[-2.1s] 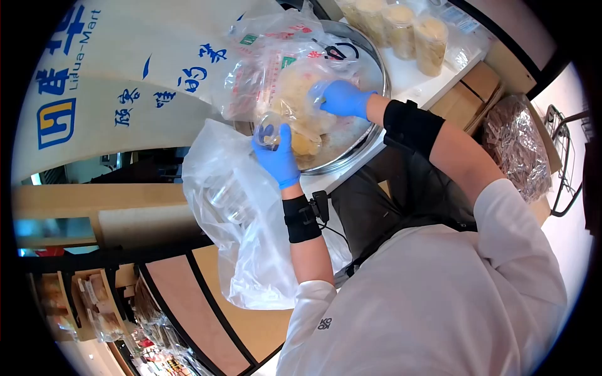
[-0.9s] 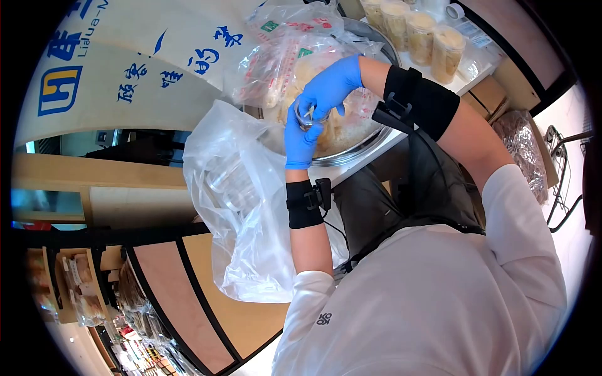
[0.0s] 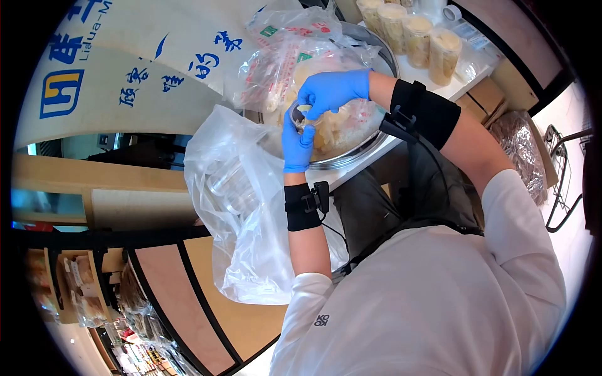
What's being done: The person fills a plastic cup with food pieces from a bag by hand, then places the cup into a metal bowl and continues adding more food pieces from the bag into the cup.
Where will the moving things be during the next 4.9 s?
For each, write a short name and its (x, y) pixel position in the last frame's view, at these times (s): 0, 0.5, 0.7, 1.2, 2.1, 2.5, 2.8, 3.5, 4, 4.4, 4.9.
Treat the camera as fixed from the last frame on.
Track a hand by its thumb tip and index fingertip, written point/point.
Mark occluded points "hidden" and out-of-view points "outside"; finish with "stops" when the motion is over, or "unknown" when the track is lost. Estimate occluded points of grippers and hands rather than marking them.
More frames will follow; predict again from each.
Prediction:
clear plastic cup: (305, 120) (304, 120) (303, 119) (305, 120) (304, 117) (300, 119) (300, 121) (271, 130) (274, 127) (277, 125) (296, 124)
printed plastic bag of food slices: (313, 99) (313, 99) (313, 99) (313, 99) (313, 99) (313, 99) (313, 99) (309, 85) (312, 80) (314, 77) (305, 101)
left hand: (315, 123)/(297, 99) (315, 123)/(298, 101) (316, 120)/(297, 101) (314, 123)/(294, 103) (314, 120)/(294, 103) (313, 120)/(291, 105) (318, 120)/(289, 107) (280, 118)/(255, 128) (287, 117)/(259, 125) (288, 115)/(260, 123) (299, 114)/(280, 116)
right hand: (308, 117)/(316, 111) (299, 115)/(317, 113) (301, 123)/(316, 127) (306, 265)/(300, 250) (325, 259)/(323, 247) (324, 263)/(325, 254) (340, 143)/(339, 138) (324, 69)/(311, 65) (301, 82)/(312, 74) (309, 74)/(311, 65) (323, 82)/(319, 81)

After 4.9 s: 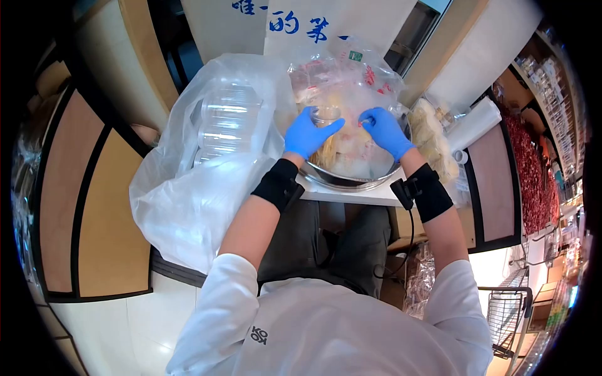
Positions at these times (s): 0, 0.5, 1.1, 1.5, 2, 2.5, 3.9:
clear plastic cup: (325, 127) (334, 133) (344, 142) (344, 140) (345, 134) (344, 134) (337, 139)
pale yellow food slice: (363, 123) (338, 125) (352, 140) (351, 138) hidden hidden hidden
left hand: (339, 123)/(317, 111) (349, 147)/(334, 107) (344, 168)/(337, 135) (343, 160)/(335, 132) (349, 152)/(339, 113) (348, 153)/(337, 116) (341, 155)/(329, 121)
right hand: (365, 121)/(362, 118) (341, 123)/(342, 114) (358, 136)/(355, 137) (358, 139)/(362, 140) (368, 127)/(366, 122) (364, 126)/(363, 121) (349, 131)/(347, 145)

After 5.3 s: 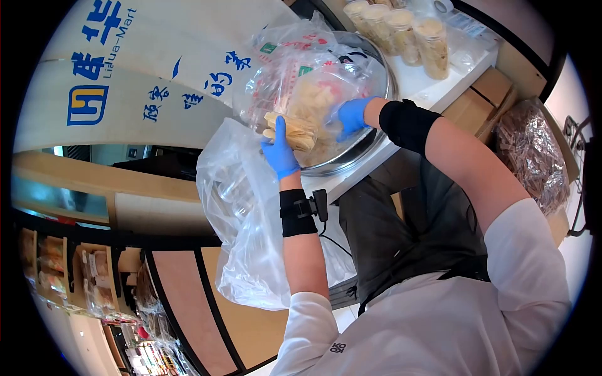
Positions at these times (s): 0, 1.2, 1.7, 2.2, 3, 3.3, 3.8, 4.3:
clear plastic cup: (287, 130) (277, 130) (286, 132) (293, 131) (300, 127) (303, 127) (298, 128) (301, 125)
pale yellow food slice: hidden hidden hidden (332, 73) (290, 117) (296, 123) (296, 124) (298, 116)
left hand: (277, 118)/(278, 116) (278, 118)/(263, 131) (287, 117)/(268, 130) (295, 119)/(277, 130) (317, 127)/(284, 118) (319, 128)/(288, 114) (317, 129)/(285, 107) (313, 128)/(290, 106)
right hand: (340, 140)/(326, 121) (318, 116)/(314, 109) (330, 111)/(330, 103) (311, 68)/(315, 63) (288, 110)/(281, 108) (290, 112)/(285, 114) (303, 114)/(290, 122) (302, 106)/(288, 102)

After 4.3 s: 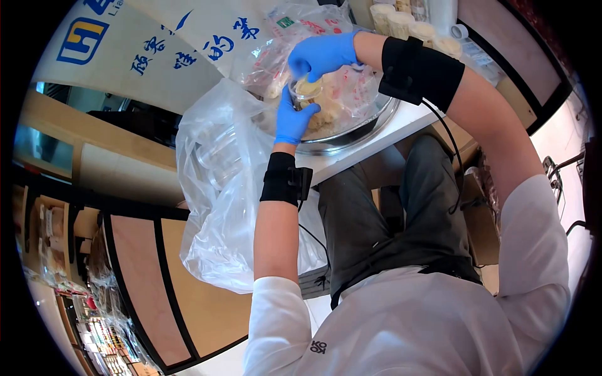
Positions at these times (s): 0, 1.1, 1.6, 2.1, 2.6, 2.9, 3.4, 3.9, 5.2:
clear plastic cup: (307, 99) (298, 101) (308, 96) (325, 98) (318, 94) (312, 93) (314, 98) (311, 94) (269, 94)
pale yellow food slice: (309, 87) (297, 91) (310, 87) (327, 77) (322, 83) (324, 75) (316, 91) (316, 84) hidden
left hand: (319, 103)/(298, 78) (302, 90)/(290, 84) (309, 91)/(290, 75) (334, 121)/(305, 92) (329, 114)/(302, 88) (322, 107)/(290, 88) (325, 112)/(297, 88) (323, 110)/(294, 88) (270, 87)/(272, 89)
right hand: (316, 79)/(302, 72) (300, 83)/(295, 81) (308, 78)/(302, 75) (325, 69)/(325, 69) (325, 73)/(320, 74) (324, 54)/(323, 59) (321, 80)/(314, 84) (326, 61)/(318, 67) (336, 82)/(342, 83)

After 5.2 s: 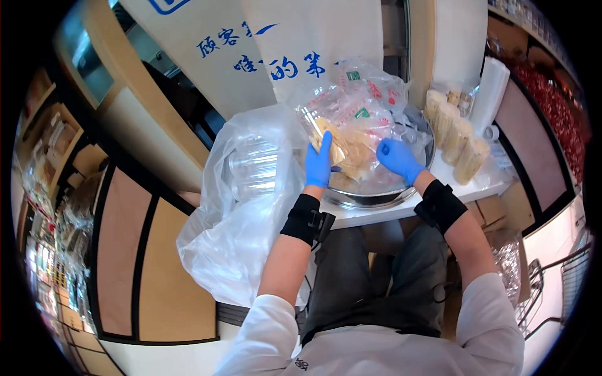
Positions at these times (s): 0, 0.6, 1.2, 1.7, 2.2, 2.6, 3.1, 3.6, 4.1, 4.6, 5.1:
clear plastic cup: (322, 136) (322, 133) (321, 133) (324, 134) (325, 131) (327, 133) (328, 134) (348, 139) (350, 143) (352, 146) (358, 148)
printed plastic bag of food slices: (359, 143) (360, 137) (362, 136) (360, 140) (365, 147) (365, 146) (362, 146) (366, 148) stops
pale yellow food slice: hidden hidden hidden hidden hidden hidden hidden hidden hidden (416, 156) (382, 131)
left hand: (328, 131)/(324, 133) (347, 139)/(328, 133) (345, 139)/(322, 130) (347, 138)/(327, 136) (348, 141)/(328, 136) (349, 141)/(329, 136) (351, 143)/(330, 136) (363, 156)/(342, 141) (362, 160)/(343, 143) (363, 162)/(340, 141) (362, 165)/(339, 139)
right hand: (378, 148)/(382, 150) (381, 162)/(379, 154) (376, 148)/(386, 133) (384, 134)/(388, 136) (371, 184)/(366, 159) (369, 173)/(364, 162) (377, 154)/(376, 145) (381, 148)/(382, 142) (393, 150)/(391, 142) (420, 143)/(418, 137) (377, 129)/(381, 120)

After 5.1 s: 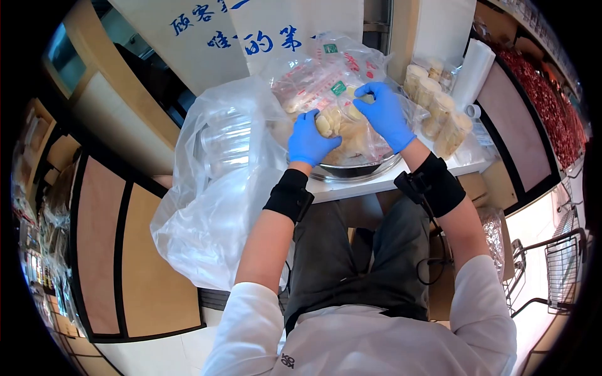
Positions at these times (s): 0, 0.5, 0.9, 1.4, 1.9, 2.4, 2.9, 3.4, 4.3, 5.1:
clear plastic cup: (335, 118) (338, 119) (336, 123) (334, 123) (318, 110) (322, 112) (330, 114) (335, 122) (327, 112) (327, 115)
pale yellow food slice: (361, 102) (358, 107) (340, 119) (334, 121) hidden hidden hidden hidden hidden hidden
pale yellow food slice: hidden hidden hidden hidden hidden hidden (391, 90) (337, 115) hidden hidden
left hand: (340, 136)/(315, 110) (338, 137)/(316, 110) (339, 139)/(321, 109) (337, 139)/(319, 109) (330, 123)/(299, 110) (333, 125)/(302, 110) (341, 130)/(315, 116) (339, 135)/(318, 106) (338, 127)/(309, 111) (341, 130)/(311, 110)
right hand: (356, 99)/(360, 91) (364, 106)/(362, 98) (350, 121)/(345, 118) (348, 122)/(343, 123) (381, 124)/(380, 122) (364, 143)/(361, 133) (397, 87)/(400, 81) (351, 106)/(351, 105) (379, 135)/(379, 133) (371, 123)/(369, 118)

